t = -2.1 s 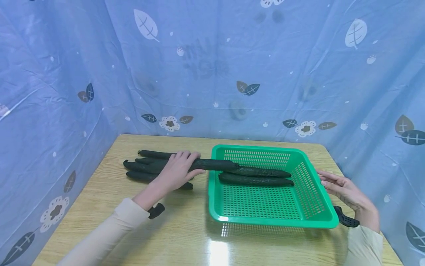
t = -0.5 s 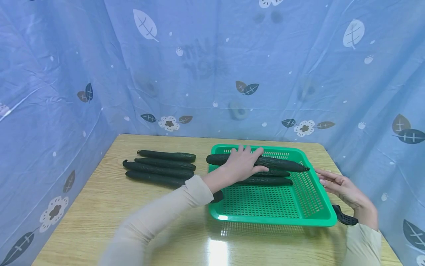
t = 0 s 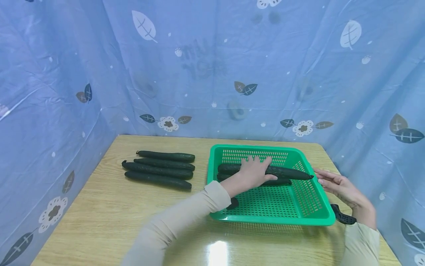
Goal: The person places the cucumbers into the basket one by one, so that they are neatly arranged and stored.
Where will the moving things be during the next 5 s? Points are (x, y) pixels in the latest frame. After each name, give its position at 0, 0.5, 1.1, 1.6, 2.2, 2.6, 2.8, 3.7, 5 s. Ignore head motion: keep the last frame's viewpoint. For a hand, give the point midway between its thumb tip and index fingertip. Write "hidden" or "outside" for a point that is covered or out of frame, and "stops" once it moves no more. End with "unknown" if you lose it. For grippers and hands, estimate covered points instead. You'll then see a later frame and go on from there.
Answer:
dark green cucumber: (264, 171) (260, 178) (259, 181) (258, 183) (257, 187) stops
left hand: (277, 169) (273, 176) (271, 185) (268, 186) (265, 181) (261, 174) (258, 174) (237, 170) (189, 172)

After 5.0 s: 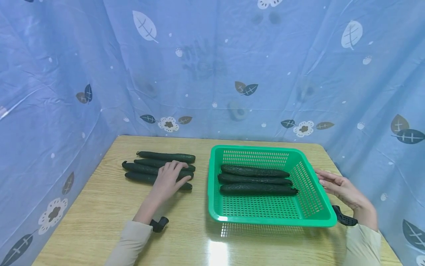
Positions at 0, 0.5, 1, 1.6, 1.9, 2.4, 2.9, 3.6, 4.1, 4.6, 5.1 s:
dark green cucumber: (159, 180) (159, 180) (159, 181) (158, 181) (158, 180) (157, 176) (159, 174) (175, 168) (197, 167) (224, 163) (242, 163)
left hand: (190, 173) (174, 177) (170, 184) (170, 182) (170, 179) (170, 174) (173, 172) (190, 166) (211, 167) (235, 166) (258, 166)

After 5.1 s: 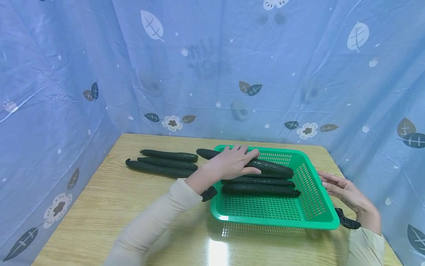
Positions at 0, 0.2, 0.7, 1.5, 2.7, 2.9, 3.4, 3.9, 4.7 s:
dark green cucumber: (245, 163) (252, 166) (266, 174) (264, 185) (261, 189) (261, 192) (262, 203) stops
left hand: (260, 166) (267, 170) (282, 179) (283, 189) (280, 194) (278, 196) (270, 199) (265, 189) (251, 176)

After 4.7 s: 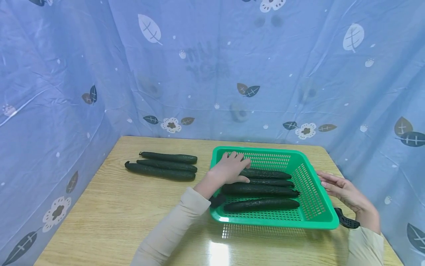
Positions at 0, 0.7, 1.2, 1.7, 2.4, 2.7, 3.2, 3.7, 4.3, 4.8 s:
dark green cucumber: (160, 172) (160, 172) (160, 172) (160, 172) (161, 173) (160, 174) (159, 175) (159, 172) (168, 168) (180, 170)
left hand: (250, 177) (216, 173) (189, 172) (178, 176) (174, 177) (173, 177) (174, 176) (175, 171) (185, 167) (199, 171)

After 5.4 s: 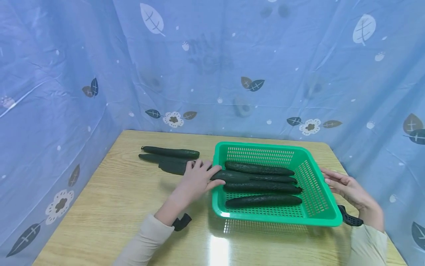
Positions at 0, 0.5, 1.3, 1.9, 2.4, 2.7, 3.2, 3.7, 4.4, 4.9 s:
dark green cucumber: (205, 173) (220, 181) (253, 191) (268, 193) (272, 197) (269, 198) (269, 201) (265, 209) stops
left hand: (224, 177) (243, 184) (277, 195) (294, 200) (297, 203) (295, 203) (296, 204) (289, 204) (280, 197) (268, 198)

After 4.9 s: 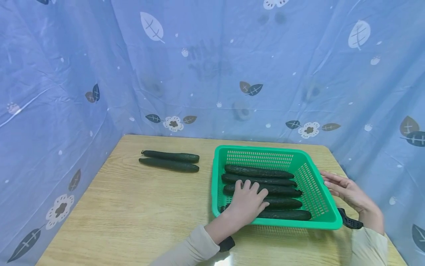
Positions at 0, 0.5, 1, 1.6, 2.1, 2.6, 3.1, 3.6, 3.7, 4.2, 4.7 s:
left hand: (268, 201) (247, 194) (232, 180) (203, 164) (187, 159) (179, 158) (177, 165) (177, 166) (177, 166) (178, 166) (180, 164)

